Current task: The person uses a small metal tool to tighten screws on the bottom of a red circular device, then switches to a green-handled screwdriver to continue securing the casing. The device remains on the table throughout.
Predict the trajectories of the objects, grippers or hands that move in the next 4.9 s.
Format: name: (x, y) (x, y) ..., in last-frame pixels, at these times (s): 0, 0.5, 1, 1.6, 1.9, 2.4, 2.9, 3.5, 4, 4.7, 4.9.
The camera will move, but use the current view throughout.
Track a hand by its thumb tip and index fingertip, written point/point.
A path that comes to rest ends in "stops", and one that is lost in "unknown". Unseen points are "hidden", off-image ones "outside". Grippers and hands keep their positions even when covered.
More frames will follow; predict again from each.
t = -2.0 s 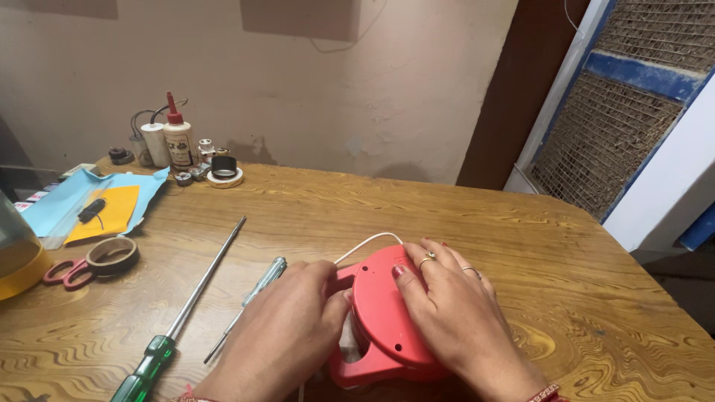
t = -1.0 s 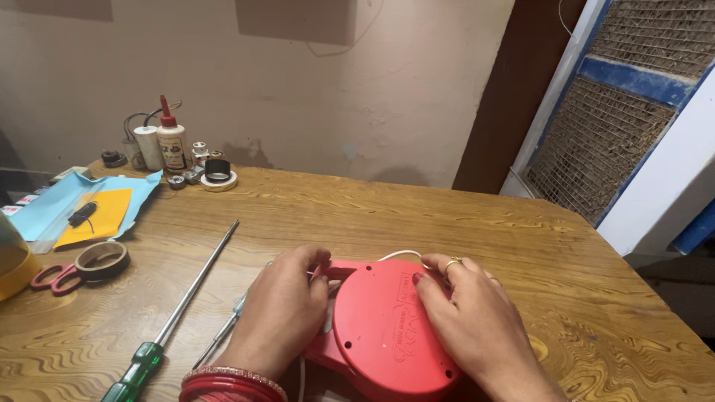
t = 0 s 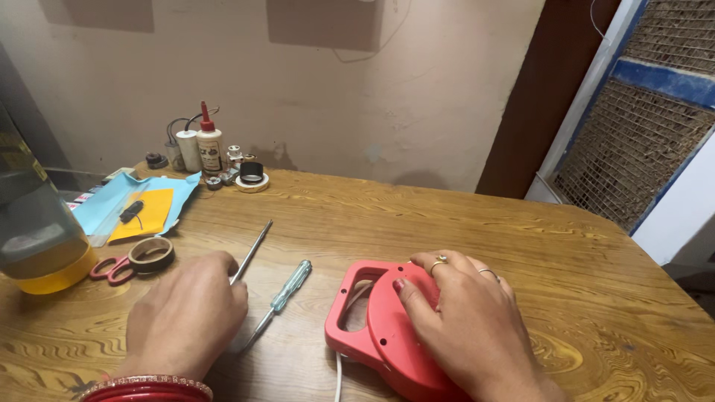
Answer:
long green-handled screwdriver: (237, 276) (230, 292) (246, 258) (331, 254) (343, 266) (316, 242) (308, 215) (262, 205) (238, 197) (283, 164) (277, 164)
left hand: (233, 287)/(228, 279) (216, 303)/(213, 300) (248, 259)/(242, 255) (308, 265)/(325, 251) (307, 275)/(337, 258) (302, 257)/(317, 234) (256, 210)/(243, 187) (245, 203)/(254, 189) (251, 199)/(256, 185) (304, 195)/(301, 160) (301, 192)/(299, 159)
right hand: (408, 285)/(421, 256) (407, 287)/(417, 261) (408, 287)/(417, 260) (490, 224)/(489, 217) (497, 221)/(464, 221) (426, 266)/(413, 269) (436, 252)/(421, 260) (401, 284)/(385, 273) (404, 290)/(405, 258) (391, 344)/(408, 274) (398, 353)/(409, 276)

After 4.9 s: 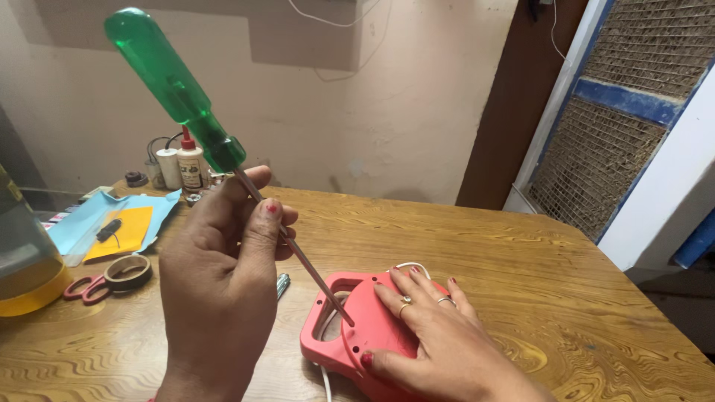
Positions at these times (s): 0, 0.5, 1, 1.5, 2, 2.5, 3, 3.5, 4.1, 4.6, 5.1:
long green-handled screwdriver: (245, 181) (271, 174) (299, 173) (319, 174) (330, 171) (337, 169) (350, 170) stops
left hand: (271, 206)/(269, 175) (293, 208)/(289, 175) (318, 208)/(313, 175) (335, 206)/(327, 171) (339, 208)/(342, 167) (343, 209)/(348, 186) (356, 213)/(351, 188) (357, 212)/(358, 185) (367, 213)/(359, 210) (357, 218)/(369, 206) (370, 222)/(359, 223)

